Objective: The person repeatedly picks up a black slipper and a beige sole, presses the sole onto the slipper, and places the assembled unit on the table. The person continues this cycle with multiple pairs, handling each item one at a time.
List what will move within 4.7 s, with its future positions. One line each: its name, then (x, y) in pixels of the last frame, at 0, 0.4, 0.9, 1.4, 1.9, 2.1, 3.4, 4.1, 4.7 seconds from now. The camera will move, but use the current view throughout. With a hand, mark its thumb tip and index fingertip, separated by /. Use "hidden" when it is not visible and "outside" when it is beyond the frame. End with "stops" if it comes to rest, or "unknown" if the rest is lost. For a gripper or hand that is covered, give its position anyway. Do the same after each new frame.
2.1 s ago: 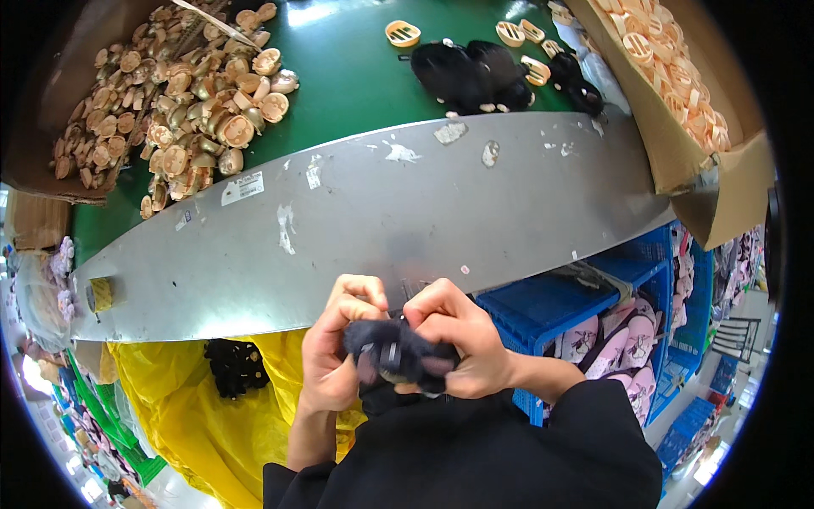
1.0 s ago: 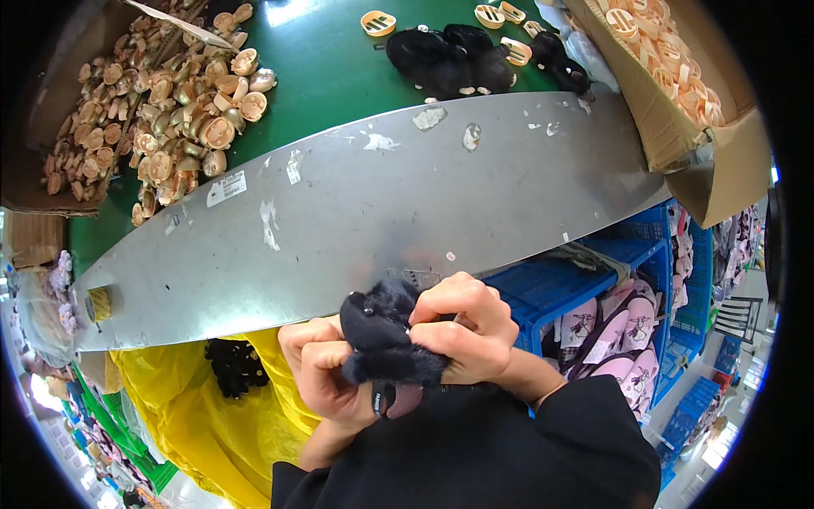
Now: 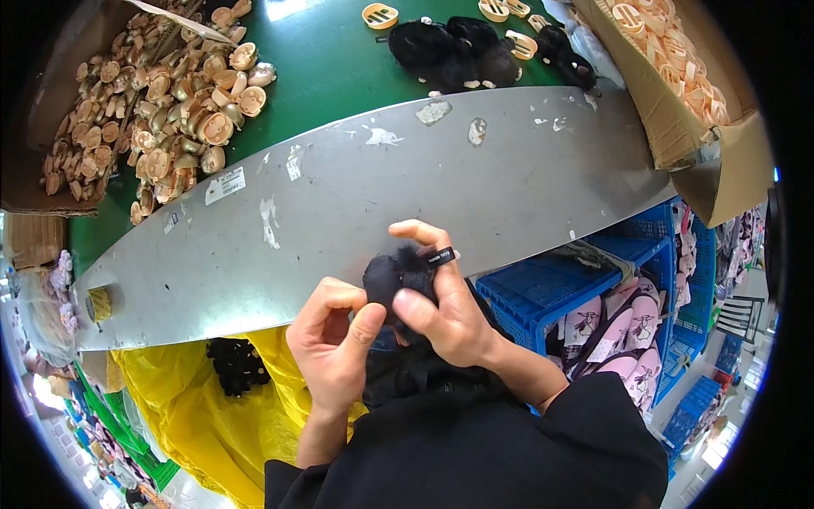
black plush toy: (399, 288) (399, 305) (401, 304) (406, 327) (320, 293) (314, 300) (313, 309) (309, 330) (294, 319)
beige slotted plastic disc: (379, 17) (379, 17) (379, 17) (379, 17) (378, 13) (371, 15) (296, 283) (290, 328) (275, 341)
left hand: (382, 308)/(366, 309) (388, 316)/(373, 326) (375, 302)/(363, 310) (380, 341)/(358, 277) (307, 304)/(291, 286) (297, 312)/(284, 291) (307, 312)/(301, 285) (332, 320)/(322, 303) (343, 308)/(277, 286)
right hand: (396, 303)/(395, 242) (399, 338)/(366, 290) (400, 320)/(393, 321) (402, 307)/(387, 348) (378, 27)/outside (367, 26)/outside (335, 290)/(362, 268) (261, 278)/(293, 273) (262, 270)/(298, 288)

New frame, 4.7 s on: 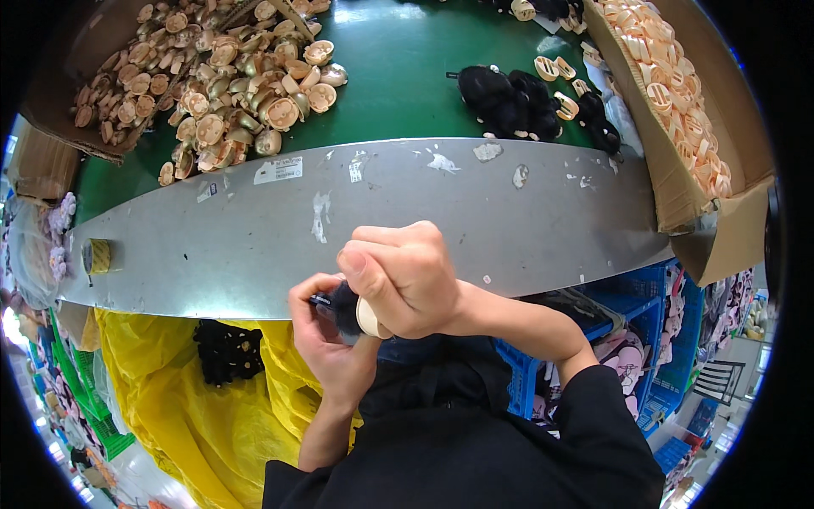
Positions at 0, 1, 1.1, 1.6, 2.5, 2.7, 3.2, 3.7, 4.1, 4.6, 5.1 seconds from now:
black plush toy: (348, 309) (362, 260) (361, 253) (375, 258) hidden hidden hidden hidden hidden hidden hidden
beige slotted plastic disc: (370, 318) (390, 279) (378, 274) hidden hidden hidden hidden hidden hidden hidden hidden
gold plastic dome shell: (167, 173) (167, 173) (167, 173) (167, 173) (167, 173) (167, 173) (176, 173) (521, 238) (533, 262) (521, 265) (482, 261)
black plush toy: (490, 98) (490, 98) (490, 98) (490, 98) (490, 98) (490, 98) (490, 98) (490, 98) (490, 98) (477, 95) (442, 291)
left hand: (390, 308)/(330, 276) (353, 283)/(355, 286) (356, 272)/(349, 285) (390, 268)/(381, 277) (174, 283)/(158, 262) (169, 188)/(146, 177) (198, 165)/(166, 149) (467, 209)/(458, 151) (442, 99)/(466, 73) (450, 85)/(464, 68) (460, 252)/(437, 207)
right hand: (346, 254)/(363, 280) (367, 279)/(415, 294) (365, 275)/(400, 287) (398, 239)/(389, 230) (493, 245)/(488, 251) (485, 248)/(481, 254) (482, 251)/(476, 240) (532, 222)/(526, 206) (537, 242)/(533, 237) (524, 248)/(519, 243) (466, 264)/(464, 237)

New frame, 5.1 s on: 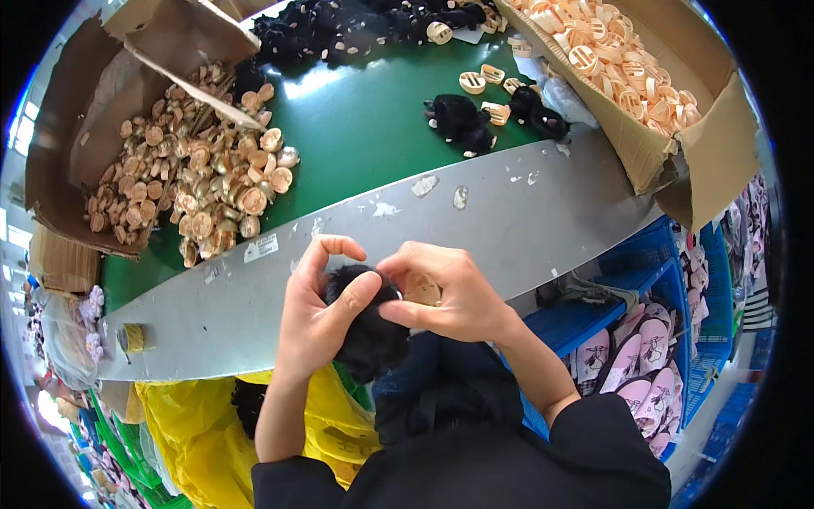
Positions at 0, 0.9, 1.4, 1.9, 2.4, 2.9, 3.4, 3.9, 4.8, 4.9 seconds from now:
gold plastic dome shell: (421, 289) (425, 307) (403, 363) (411, 330) (409, 337) (404, 341) (387, 325) (379, 342) (420, 303) (418, 307)
black plush toy: (366, 321) (371, 306) (366, 320) (345, 343) (347, 343) (347, 346) (349, 328) (358, 330) (410, 350) (405, 347)
left hand: (379, 287)/(355, 256) (338, 331)/(312, 292) (365, 356)/(367, 301) (336, 332)/(350, 313) (357, 345)/(352, 314) (355, 341)/(349, 316) (371, 329)/(362, 316) (364, 338)/(365, 320) (417, 367)/(422, 327) (413, 369)/(414, 333)
right hand: (392, 295)/(388, 273) (391, 302)/(388, 302) (380, 367)/(369, 350) (395, 328)/(377, 310) (392, 332)/(381, 317) (385, 336)/(379, 322) (364, 323)/(377, 295) (363, 359)/(367, 312) (398, 310)/(400, 302) (402, 308)/(401, 302)

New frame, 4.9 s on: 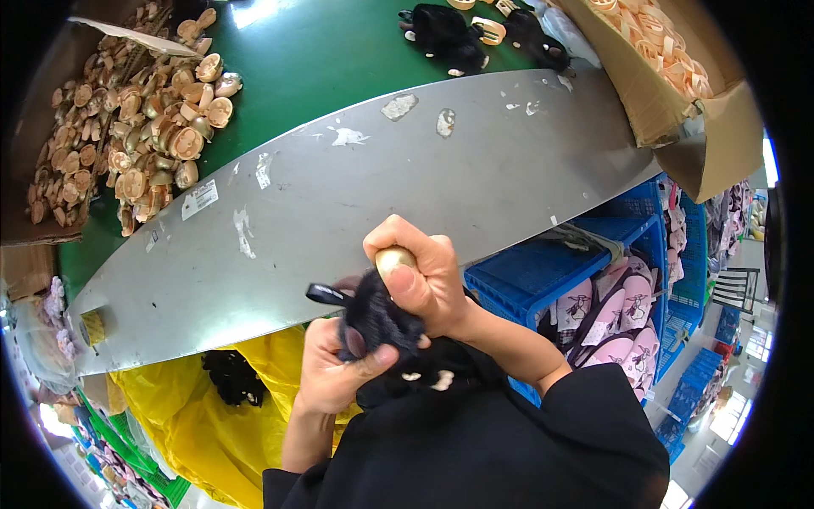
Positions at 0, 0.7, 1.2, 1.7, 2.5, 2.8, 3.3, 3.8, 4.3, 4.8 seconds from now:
gold plastic dome shell: (396, 263) (415, 272) (408, 257) (373, 272) (401, 317) hidden hidden hidden hidden hidden
black plush toy: (384, 323) (366, 289) (372, 282) (348, 296) (372, 310) (378, 308) (382, 305) (402, 272) (376, 299) (369, 305)
left hand: (397, 352)/(392, 297) (372, 287)/(369, 262) (381, 278)/(366, 273) (364, 281)/(346, 269) (375, 320)/(374, 288) (369, 310)/(358, 283) (377, 313)/(355, 317) (395, 316)/(382, 313) (368, 312)/(350, 324) (363, 329)/(343, 339)
right hand: (377, 273)/(373, 259) (387, 298)/(397, 240) (373, 258)/(391, 222) (370, 277)/(367, 216) (419, 342)/(377, 299) (379, 348)/(396, 313) (374, 324)/(402, 293) (384, 294)/(408, 247) (381, 312)/(356, 253) (374, 311)/(350, 264)

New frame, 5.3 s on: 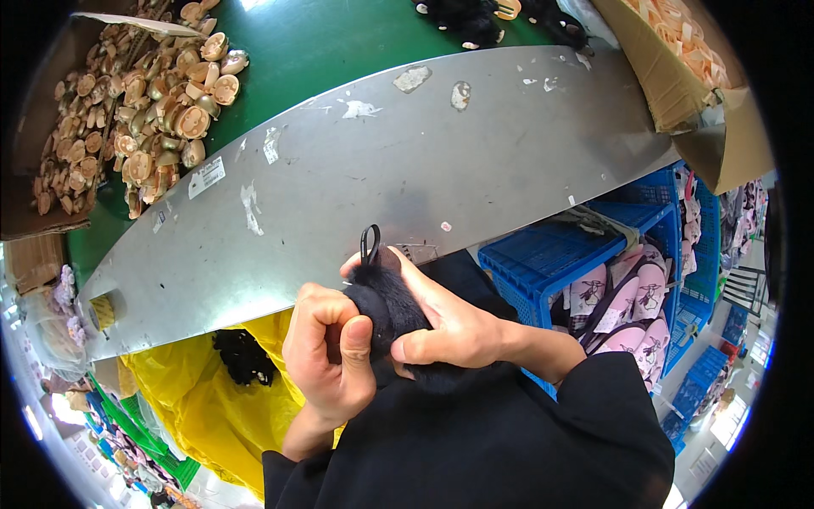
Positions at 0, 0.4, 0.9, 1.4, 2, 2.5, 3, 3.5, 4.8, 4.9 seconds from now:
black plush toy: (384, 312) (383, 314) (387, 291) (423, 311) (348, 218) (348, 252) (360, 312) (324, 299) (309, 270) (296, 258)
beige slotted plastic disc: outside outside outside outside outside (405, 31) (348, 304) (320, 301) (341, 282) (326, 276)
left hand: (375, 314)/(354, 324) (373, 315)/(352, 323) (367, 305)/(347, 310) (398, 329)/(397, 269) (339, 236)/(314, 216) (319, 256)/(330, 226) (350, 302)/(367, 280) (329, 298)/(349, 276) (329, 284)/(296, 253) (324, 277)/(288, 250)
right hand: (395, 348)/(352, 272) (389, 349)/(348, 268) (391, 310)/(372, 304) (416, 293)/(408, 324) outside (413, 70)/(371, 52) (339, 290)/(292, 296) (311, 346)/(291, 247) (325, 226)/(329, 239) (319, 270)/(334, 245)

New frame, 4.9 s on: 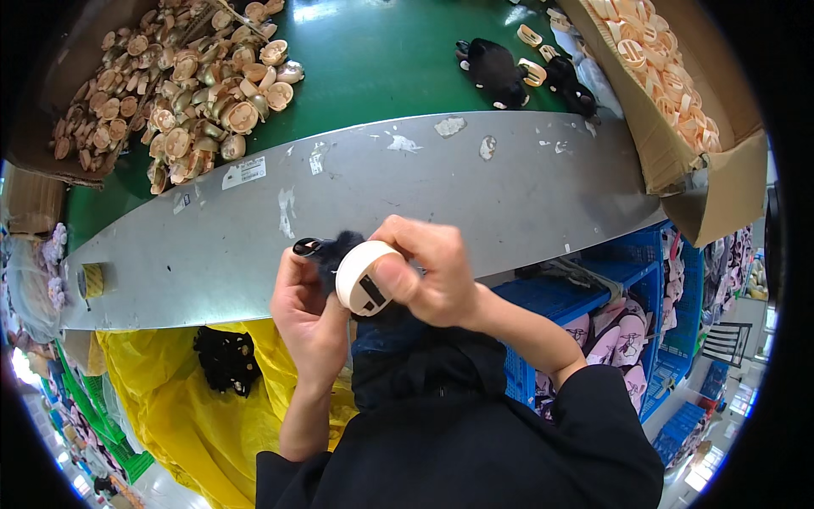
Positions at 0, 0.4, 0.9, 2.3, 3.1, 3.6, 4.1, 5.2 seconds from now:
black plush toy: (340, 258) (365, 263) (365, 256) (298, 328) hidden hidden hidden hidden
beige slotted plastic disc: (368, 277) (381, 291) (386, 265) hidden hidden hidden hidden hidden
gold plastic dome shell: (158, 181) (158, 181) (158, 181) (158, 181) (156, 175) (166, 151) (528, 216) (489, 239)
black plush toy: (495, 73) (495, 73) (495, 73) (495, 73) (495, 73) (495, 73) (495, 73) (416, 256)
left hand: (358, 282)/(330, 251) (367, 273)/(363, 265) (355, 276)/(354, 287) (293, 342)/(280, 351) (168, 178)/(156, 168) (183, 162)/(171, 137) (493, 182)/(495, 131) (416, 239)/(403, 200)
right hand: (370, 268)/(376, 253) (363, 305)/(397, 286) (362, 266)/(417, 277) (313, 314)/(300, 284) (451, 237)/(448, 243) (435, 245)/(433, 230) (545, 194)/(528, 188) (446, 250)/(445, 225)

